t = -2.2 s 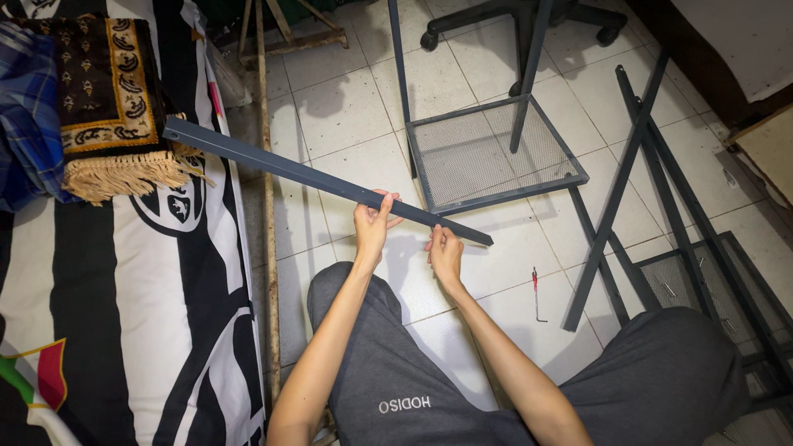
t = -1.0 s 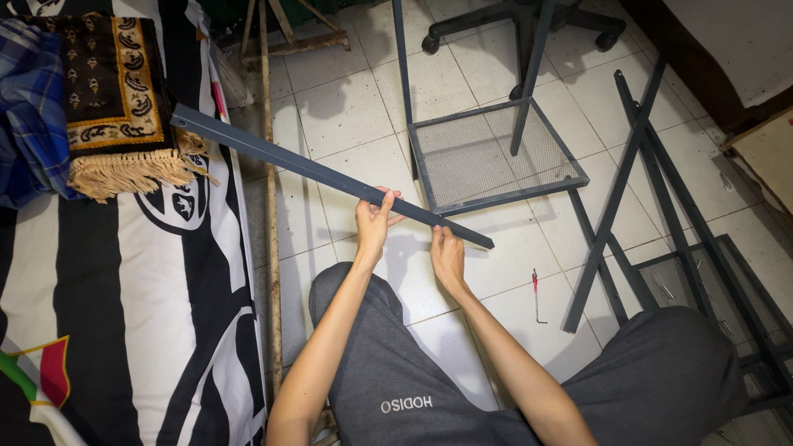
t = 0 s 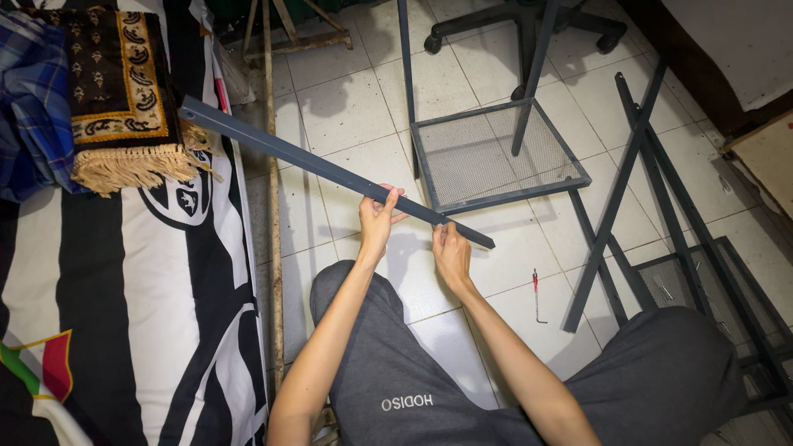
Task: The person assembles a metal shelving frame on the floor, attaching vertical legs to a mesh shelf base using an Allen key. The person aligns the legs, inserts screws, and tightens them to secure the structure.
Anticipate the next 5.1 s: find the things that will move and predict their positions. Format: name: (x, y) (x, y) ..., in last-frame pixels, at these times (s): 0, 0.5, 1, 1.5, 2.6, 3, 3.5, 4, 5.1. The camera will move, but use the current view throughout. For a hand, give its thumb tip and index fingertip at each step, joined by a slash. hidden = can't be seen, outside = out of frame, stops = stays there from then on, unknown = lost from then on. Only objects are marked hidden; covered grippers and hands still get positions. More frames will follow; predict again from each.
dark gray metal leg: (358, 185) (359, 184) (360, 184) (388, 153) (425, 145) (425, 140) (425, 143) (441, 143) (437, 147)
Allen key with red grip: (537, 294) (537, 294) (537, 294) (537, 294) (537, 294) (537, 287) (490, 248) (459, 262) (459, 265)
left hand: (394, 191)/(394, 189) (393, 190)/(393, 189) (395, 191)/(396, 190) (427, 184)/(419, 174) (451, 180)/(439, 162) (452, 179)/(441, 160) (452, 181)/(442, 162) (461, 184)/(450, 162) (458, 190)/(450, 168)
right hand: (437, 226)/(442, 231) (436, 229)/(443, 232) (437, 231)/(444, 234) (441, 228)/(445, 238) (505, 262)/(530, 256) (527, 306)/(536, 299) (490, 261)/(490, 265) (461, 272)/(455, 279) (452, 268)/(455, 274)

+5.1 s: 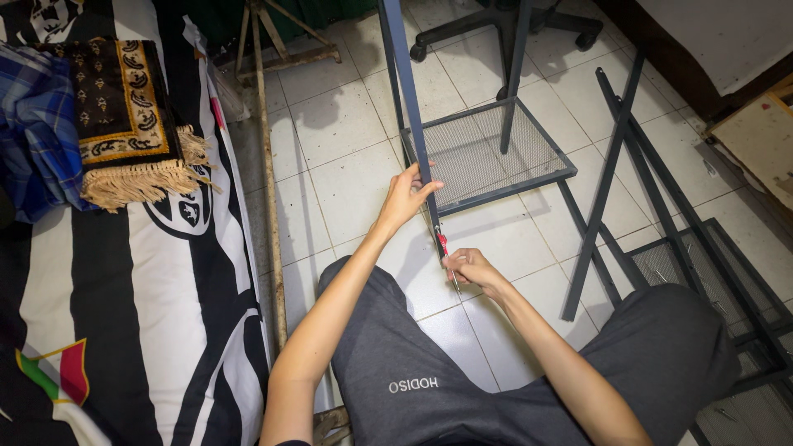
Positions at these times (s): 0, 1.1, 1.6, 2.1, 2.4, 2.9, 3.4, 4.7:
dark gray metal leg: (420, 145) (422, 143) (414, 144) (417, 143) (419, 144) (418, 145) (416, 146) (442, 151)
Allen key with red grip: (446, 254) (442, 256) (470, 256) (460, 260) (447, 257) (443, 256) stops
right hand: (445, 262)/(448, 267) (451, 259)/(451, 267) (466, 267)/(461, 275) (459, 285)/(459, 294) (450, 278)/(454, 292) (446, 291)/(456, 291) (451, 287)/(458, 292) (447, 282)/(446, 283)

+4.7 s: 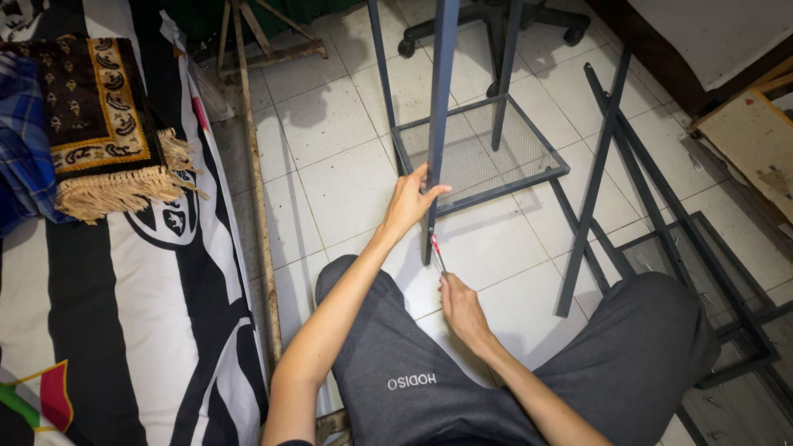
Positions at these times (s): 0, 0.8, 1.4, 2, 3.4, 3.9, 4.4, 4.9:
dark gray metal leg: (437, 149) (425, 149) (423, 149) (420, 147) (425, 149) (427, 151) stops
right hand: (444, 281)/(443, 282) (441, 290)/(443, 287) (458, 298)/(458, 294) (450, 287)/(445, 296) (438, 292)/(440, 293) (452, 289)/(442, 277) (442, 276)/(446, 286) (449, 274)/(447, 293)

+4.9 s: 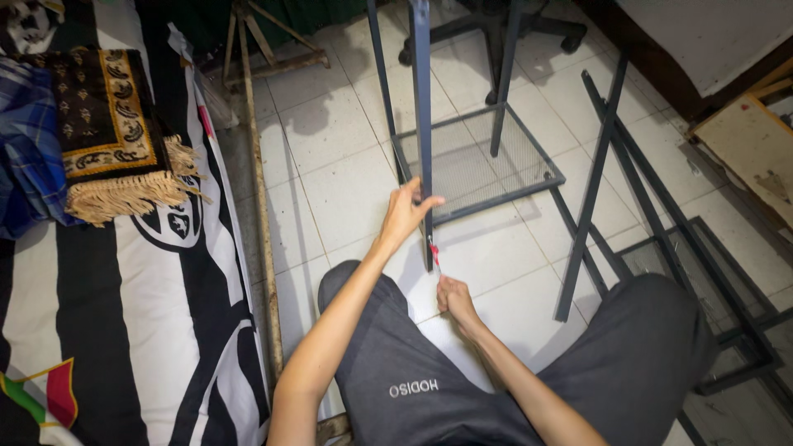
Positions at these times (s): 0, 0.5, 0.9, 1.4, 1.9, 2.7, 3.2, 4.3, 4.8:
dark gray metal leg: (425, 159) (435, 189) (431, 218) (435, 216) (441, 205) (428, 208) stops
Allen key with red grip: (437, 261) (526, 226) (669, 56) outside outside outside outside (652, 127) (576, 248)
mesh shelf frame with attached legs: (478, 162) (486, 170) (487, 184) (485, 186) (487, 180) (481, 183) (478, 183) (462, 179) (462, 179)
left hand: (445, 200)/(431, 183) (454, 225)/(441, 211) (448, 247)/(438, 234) (450, 244)/(440, 235) (457, 240)/(435, 220) (447, 238)/(438, 231) (453, 239)/(430, 224) (563, 265)/(561, 248) (587, 277)/(585, 269)
right hand: (443, 278)/(441, 297) (519, 253)/(517, 248) (614, 80)/(632, 91) outside outside outside outside (637, 141)/(643, 152) (564, 265)/(583, 261)

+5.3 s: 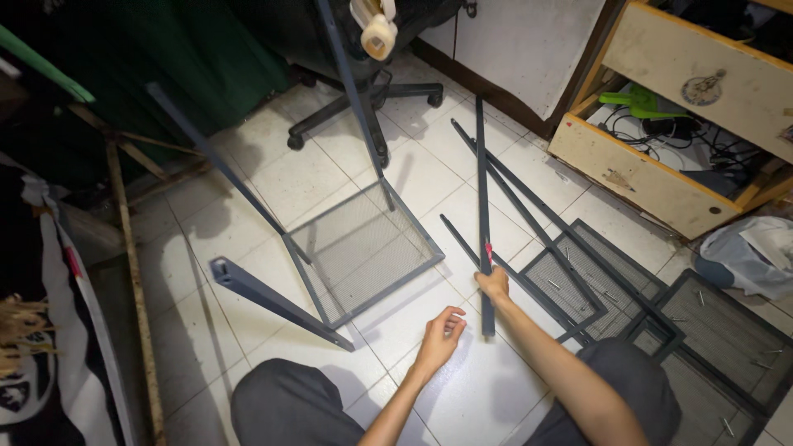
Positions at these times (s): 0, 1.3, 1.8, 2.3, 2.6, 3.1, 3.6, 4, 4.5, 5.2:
dark gray metal leg: (483, 217) outside hidden hidden hidden hidden hidden hidden hidden hidden
Allen key with red grip: (489, 255) outside hidden hidden hidden hidden hidden hidden hidden hidden

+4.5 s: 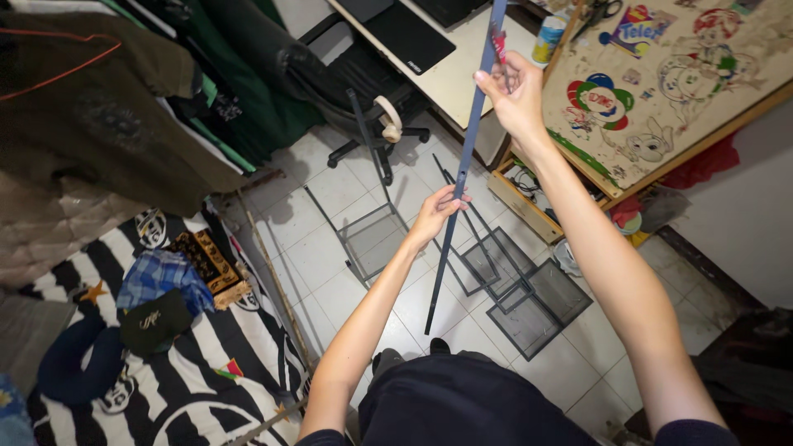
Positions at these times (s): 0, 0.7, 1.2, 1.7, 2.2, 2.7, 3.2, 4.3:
dark gray metal leg: (460, 188) (434, 214) (411, 240) (397, 245) (405, 220) (409, 223) (417, 233) (412, 254)
Allen key with red grip: (501, 52) (437, 177) (405, 241) (442, 222) (441, 240) (420, 246) (423, 245) (445, 262)
left hand: (460, 200)/(465, 188) (439, 235)/(435, 222) (421, 248)/(418, 240) (409, 250)/(402, 240) (414, 224)/(408, 218) (417, 231)/(411, 225) (420, 237)/(412, 229) (422, 261)/(419, 259)
right hand: (475, 74)/(486, 73) (431, 195)/(433, 176) (408, 246)/(410, 225) (443, 243)/(446, 231) (437, 253)/(437, 239) (417, 249)/(414, 240) (419, 246)/(417, 242) (441, 272)/(442, 263)

